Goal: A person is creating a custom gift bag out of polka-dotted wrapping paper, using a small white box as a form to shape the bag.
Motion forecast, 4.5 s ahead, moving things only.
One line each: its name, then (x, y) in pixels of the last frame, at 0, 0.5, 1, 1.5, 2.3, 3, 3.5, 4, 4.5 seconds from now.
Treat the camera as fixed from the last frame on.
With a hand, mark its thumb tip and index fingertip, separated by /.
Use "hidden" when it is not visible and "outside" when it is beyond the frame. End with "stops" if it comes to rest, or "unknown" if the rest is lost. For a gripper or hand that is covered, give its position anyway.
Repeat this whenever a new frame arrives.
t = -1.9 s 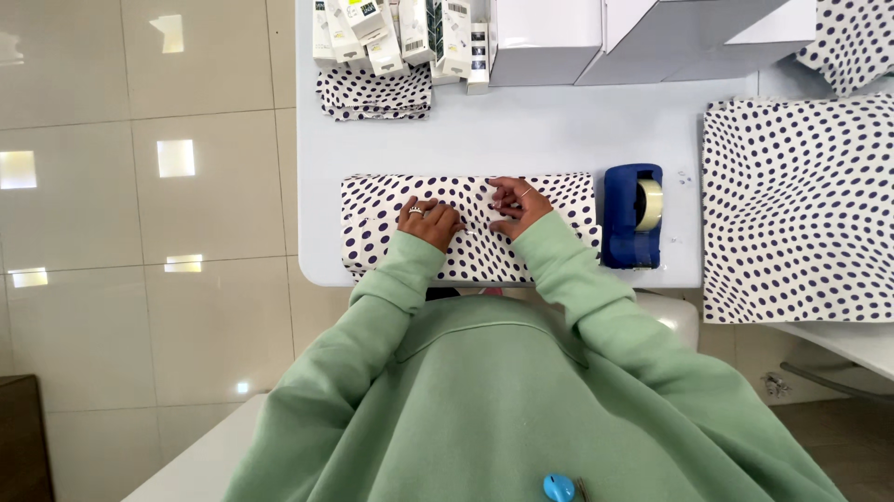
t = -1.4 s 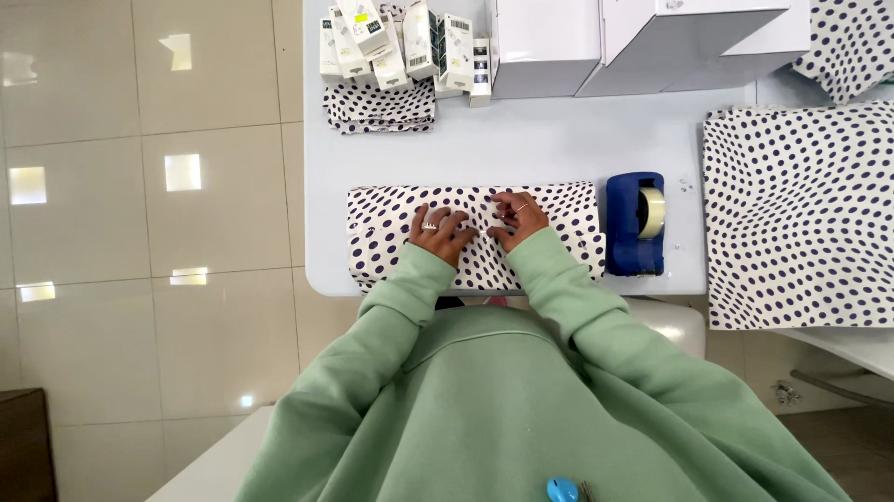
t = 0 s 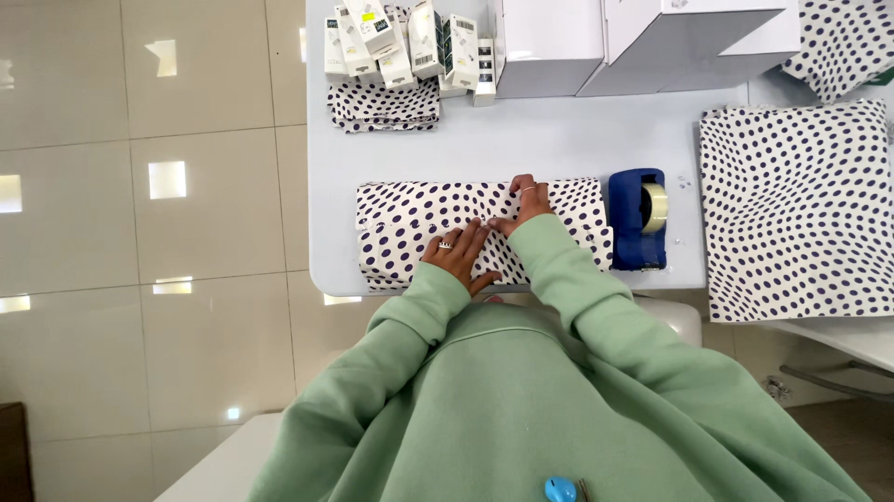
box wrapped in polka-dot paper: (483, 233) (483, 231) (504, 219) (501, 219) (511, 203) outside outside outside outside
left hand: (502, 275)/(487, 226) (500, 230)/(482, 185) (461, 201)/(456, 206) (450, 230)/(447, 231) (443, 224)/(442, 212) outside outside outside outside
right hand: (492, 224)/(512, 191) (511, 284)/(508, 278) (539, 255)/(555, 212) (540, 265)/(542, 230) (584, 267)/(578, 217) outside outside outside outside

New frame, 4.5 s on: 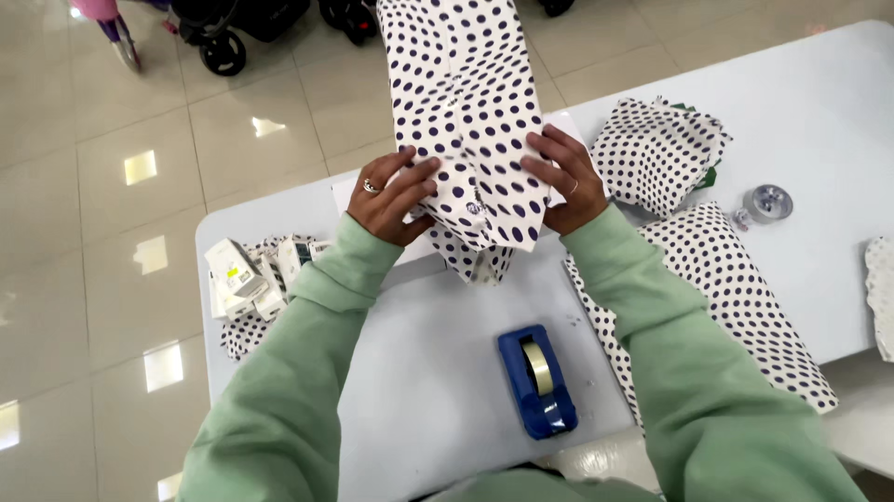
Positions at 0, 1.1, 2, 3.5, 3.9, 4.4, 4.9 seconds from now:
box wrapped in polka-dot paper: (465, 119) (460, 161) (402, 424) (401, 452) (400, 451) (399, 470) outside
left hand: (447, 216)/(437, 186) (391, 215)/(385, 156) (355, 475)/(355, 431) outside outside/(402, 501) outside outside
right hand: (509, 192)/(522, 158) (554, 234)/(540, 161) (455, 454)/(457, 418) (436, 484)/(425, 475) (428, 495)/(416, 482) outside/(416, 499) outside

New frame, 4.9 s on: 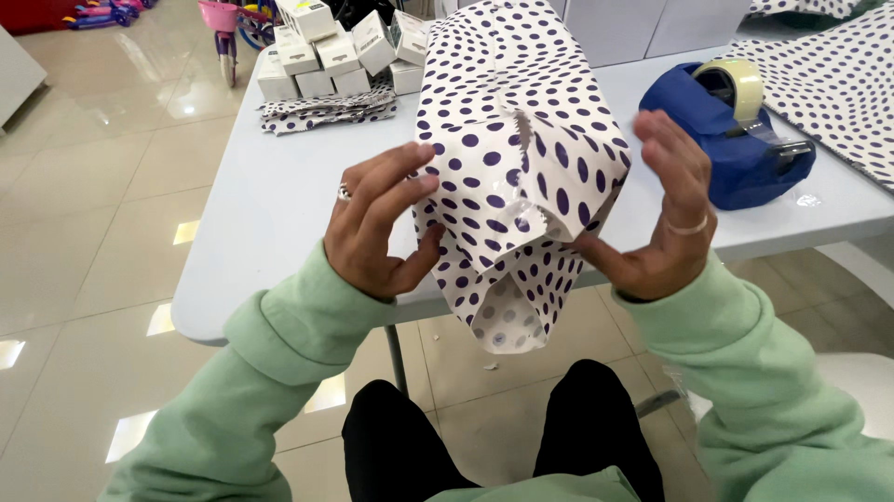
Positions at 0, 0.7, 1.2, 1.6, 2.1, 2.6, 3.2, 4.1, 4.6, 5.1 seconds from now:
box wrapped in polka-dot paper: (517, 151) (514, 145) (518, 146) (523, 146) (514, 137) stops
left hand: (441, 221)/(428, 182) (479, 266)/(464, 237) (503, 258)/(494, 253) (525, 337)/(485, 276) (454, 292)/(465, 249) (483, 259)/(474, 245) (491, 239)/(456, 137) (492, 229)/(506, 221) (467, 225)/(498, 223) (444, 239)/(454, 242)
right hand: (575, 234)/(651, 153) (616, 185)/(610, 209) (548, 253)/(560, 204) (597, 285)/(634, 278) (533, 284)/(528, 257) (535, 274)/(541, 246) (529, 229)/(620, 143) (537, 239)/(505, 230) (534, 280)/(504, 262) (551, 252)/(541, 248)

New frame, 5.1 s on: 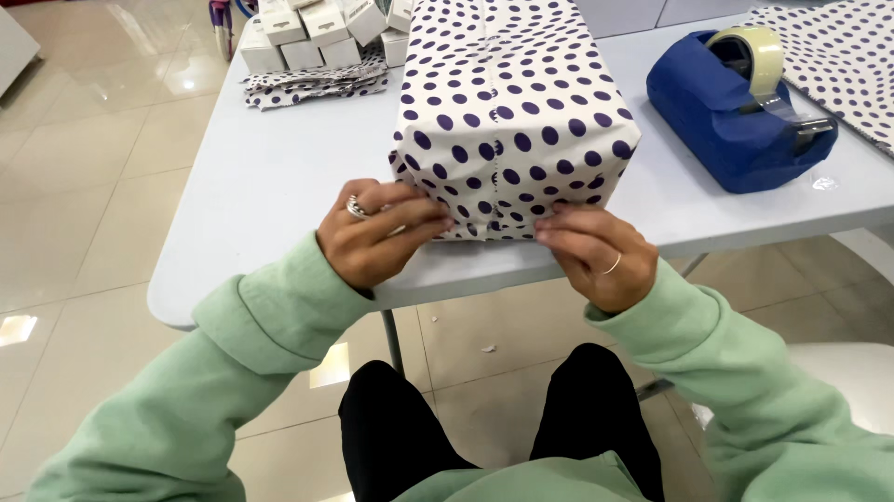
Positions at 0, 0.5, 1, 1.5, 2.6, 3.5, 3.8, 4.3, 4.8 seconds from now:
box wrapped in polka-dot paper: (507, 109) (513, 110) (525, 127) (526, 124) (522, 121) (515, 107) (517, 110) (507, 103) (502, 99)
left hand: (433, 224)/(443, 227) (457, 243)/(462, 219) (478, 278)/(507, 272) (487, 167)/(509, 131) (510, 248)/(518, 210) (503, 178)/(458, 199) (470, 186)/(491, 175) (567, 286)/(558, 184) (567, 287)/(557, 188)
right hand: (546, 239)/(536, 234) (550, 209)/(617, 173) (621, 258)/(643, 228) (580, 164)/(604, 98) (577, 225)/(561, 225) (540, 153)/(580, 163) (547, 143)/(591, 138) (657, 104)/(679, 76) (784, 97)/(771, 130)

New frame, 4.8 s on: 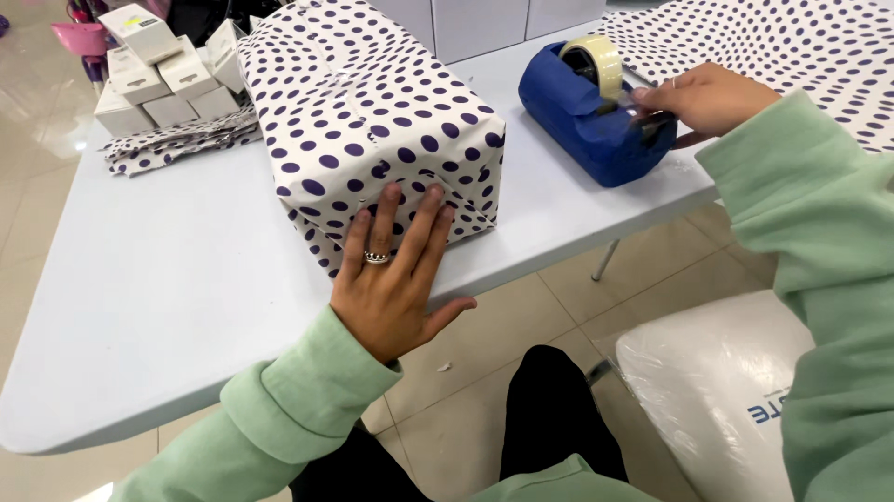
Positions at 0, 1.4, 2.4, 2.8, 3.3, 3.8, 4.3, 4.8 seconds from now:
box wrapped in polka-dot paper: (374, 128) (370, 124) (371, 121) (374, 123) (375, 125) (365, 124) (359, 123) (350, 121)
strip of clear tape: hidden (661, 101) (676, 122) (676, 123) (656, 181) (403, 178) (397, 177) (385, 175)
right hand: (632, 91)/(630, 120) (697, 98)/(700, 117) (685, 121)/(675, 156) (682, 122)/(671, 156) (666, 167)/(651, 163) (431, 183)/(409, 161) (429, 178)/(410, 167) (413, 169)/(383, 134)

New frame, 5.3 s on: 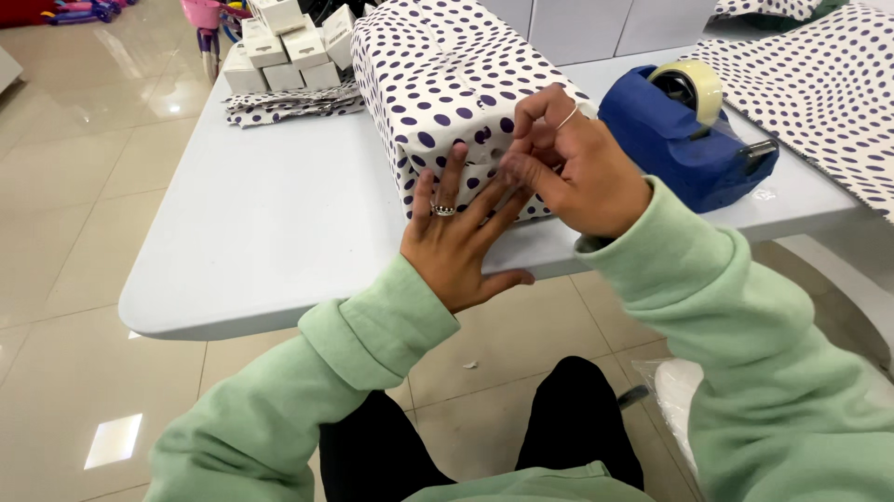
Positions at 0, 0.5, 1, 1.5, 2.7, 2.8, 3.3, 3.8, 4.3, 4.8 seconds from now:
box wrapped in polka-dot paper: (461, 109) (472, 110) (470, 113) (470, 112) (474, 114) (473, 110) (481, 112) (469, 111) (459, 142) (444, 79)
left hand: (541, 279)/(530, 184) (482, 187)/(473, 156) (473, 170)/(480, 161) (491, 181)/(486, 135) (488, 204)/(390, 67) (519, 185)/(452, 81) (461, 122)/(458, 109) (387, 142)/(385, 92) (329, 165)/(333, 83) (275, 145)/(299, 41)
right hand: (505, 160)/(521, 139) (516, 165)/(538, 154) (500, 155)/(516, 153) (497, 149)/(531, 131) (615, 62)/(537, 65) (591, 68)/(527, 70) (602, 61)/(530, 65) (584, 96)/(534, 78) (573, 158)/(565, 67) (567, 158)/(571, 40)

